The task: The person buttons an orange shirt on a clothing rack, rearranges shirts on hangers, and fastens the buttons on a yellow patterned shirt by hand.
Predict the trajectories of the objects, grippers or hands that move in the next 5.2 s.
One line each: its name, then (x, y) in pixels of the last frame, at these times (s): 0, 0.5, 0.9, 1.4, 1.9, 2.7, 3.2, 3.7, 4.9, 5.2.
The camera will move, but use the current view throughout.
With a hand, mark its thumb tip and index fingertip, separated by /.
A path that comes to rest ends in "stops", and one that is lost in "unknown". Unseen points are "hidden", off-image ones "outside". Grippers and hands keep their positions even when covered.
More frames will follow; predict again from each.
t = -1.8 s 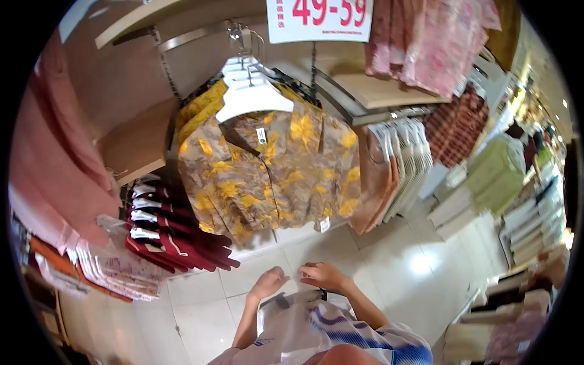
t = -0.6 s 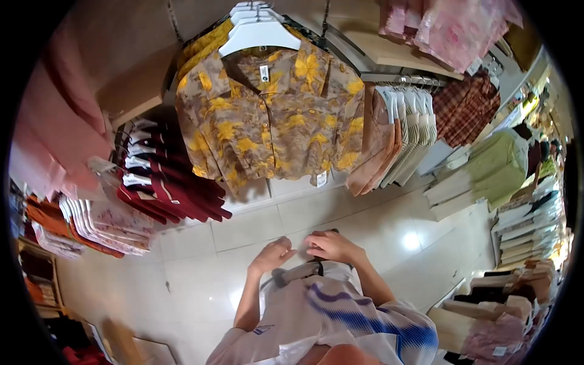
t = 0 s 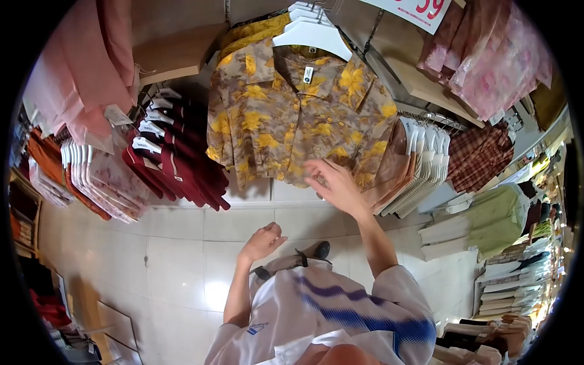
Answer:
brown shirt with yellow floral pattern: (299, 119) (299, 118) (297, 119) (295, 125) (295, 126) (295, 125) (295, 125) (294, 124) (299, 126) (301, 130)
left hand: (286, 237)/(277, 237) (282, 237)/(274, 235) (284, 206)/(275, 205) (279, 172)/(268, 160) (272, 164)/(270, 158) (283, 172)/(279, 158) (284, 169)/(282, 162) (282, 164)/(280, 160) (295, 161)/(290, 158) (297, 163)/(293, 158)
right hand: (310, 180)/(309, 166) (290, 128)/(296, 120) (289, 139)/(297, 141) (287, 148)/(285, 155) (283, 160)/(280, 154) (289, 164)/(291, 157) (290, 161)/(293, 154) (291, 156)/(296, 151) (299, 166)/(305, 157) (303, 168)/(311, 160)

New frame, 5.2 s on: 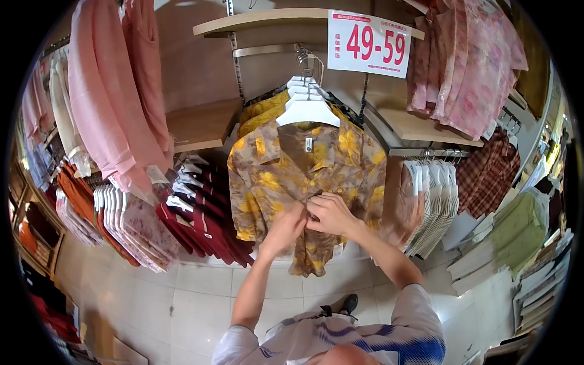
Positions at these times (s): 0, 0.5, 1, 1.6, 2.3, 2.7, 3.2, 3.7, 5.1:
brown shirt with yellow floral pattern: (307, 189) (309, 187) (310, 185) (309, 183) (309, 181) (310, 181) (310, 182) (307, 181) (306, 177)
left hand: (305, 215)/(302, 212) (294, 204)/(294, 207) (298, 208)/(296, 207) (303, 187)/(300, 181) (296, 185)/(301, 175) (298, 180)/(305, 174) (297, 179)/(299, 173) (296, 179)/(299, 173) (294, 165)/(294, 169)
right hand: (310, 219)/(316, 212) (320, 212)/(320, 208) (320, 191)/(317, 171) (310, 181)/(310, 175) (309, 181)/(318, 176) (310, 180)/(319, 175) (307, 180)/(317, 173) (307, 177)/(315, 175) (302, 171)/(311, 172)

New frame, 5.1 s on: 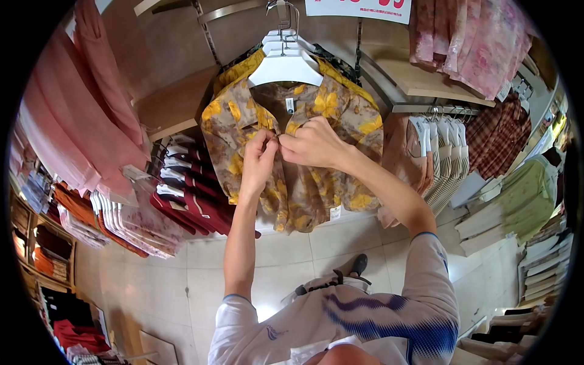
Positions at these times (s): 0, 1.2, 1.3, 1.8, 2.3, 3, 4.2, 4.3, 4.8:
left hand: (275, 139)/(276, 143) (278, 148)/(277, 143) (277, 148)/(276, 143) (276, 147)/(274, 145) (261, 145)/(261, 152) (261, 153)/(260, 159) (238, 153)/(241, 156) (239, 162)/(239, 165) (299, 212)/(289, 200)
right hand: (285, 145)/(296, 145) (289, 152)/(296, 145) (288, 153)/(296, 145) (290, 151)/(299, 146) (304, 156)/(306, 153) (308, 185)/(306, 172) (293, 216)/(298, 211) (293, 216)/(299, 212) (293, 204)/(298, 204)

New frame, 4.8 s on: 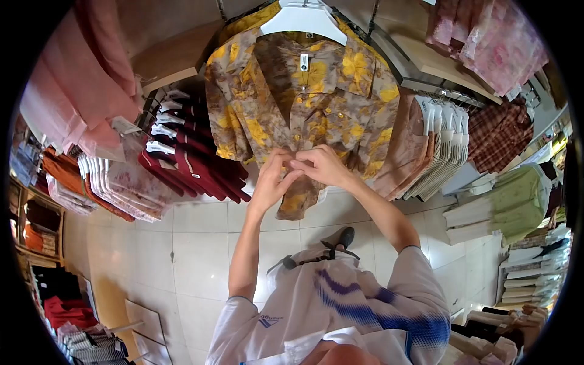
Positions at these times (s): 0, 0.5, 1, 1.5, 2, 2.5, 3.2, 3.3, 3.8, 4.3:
left hand: (302, 172)/(292, 158) (305, 171)/(300, 171) (306, 174)/(304, 174) (309, 178)/(306, 173) (302, 173)/(297, 172) (306, 175)/(302, 173) stops
right hand: (295, 163)/(300, 164) (305, 165)/(316, 167) (307, 167)/(319, 169) (310, 171)/(323, 172) (311, 173)/(315, 171) (310, 165)/(312, 163) (310, 168)/(313, 165) (310, 170)/(314, 167) stops

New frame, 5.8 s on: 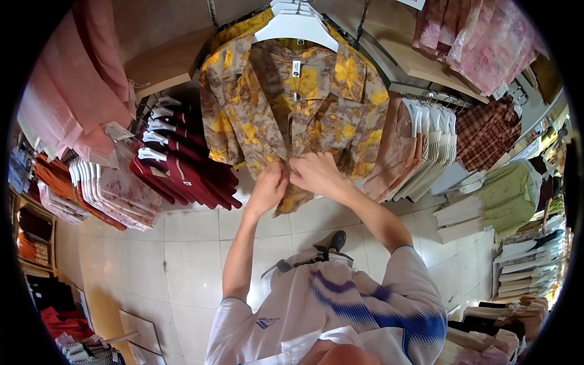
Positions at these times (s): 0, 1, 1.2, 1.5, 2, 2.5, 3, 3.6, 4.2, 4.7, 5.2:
left hand: (285, 175)/(282, 172) (290, 179)/(285, 178) (290, 176)/(288, 174) (289, 178)/(285, 178) (286, 177)/(279, 176) (279, 171)/(275, 175) (284, 169)/(281, 171) (285, 169)/(280, 169) (274, 165)/(272, 170) (282, 154)/(284, 157) (281, 161)/(282, 165)
right hand: (296, 174)/(301, 170) (299, 177)/(305, 172) (298, 177)/(303, 170) (297, 177)/(302, 171) (293, 176)/(293, 165) (295, 173)/(289, 163) (296, 176)/(297, 159) (298, 173)/(300, 166) (289, 170)/(289, 163) (295, 164)/(299, 154) (292, 169)/(297, 158)

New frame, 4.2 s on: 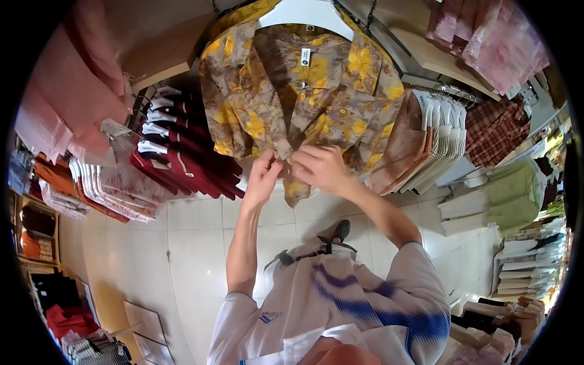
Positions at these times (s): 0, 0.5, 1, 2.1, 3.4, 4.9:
brown shirt with yellow floral pattern: (299, 106) (301, 104) (300, 106) (312, 101) (317, 104) (316, 107)
left hand: (281, 160)/(279, 165) (290, 150)/(291, 152) (289, 157)/(290, 160) (310, 153)/(307, 148) (292, 143)/(296, 148) (318, 165)/(318, 162)
right hand: (297, 166)/(297, 159) (303, 160)/(308, 149) (301, 166)/(306, 154) (323, 150)/(328, 144) (342, 156)/(335, 152) (327, 165)/(329, 162)

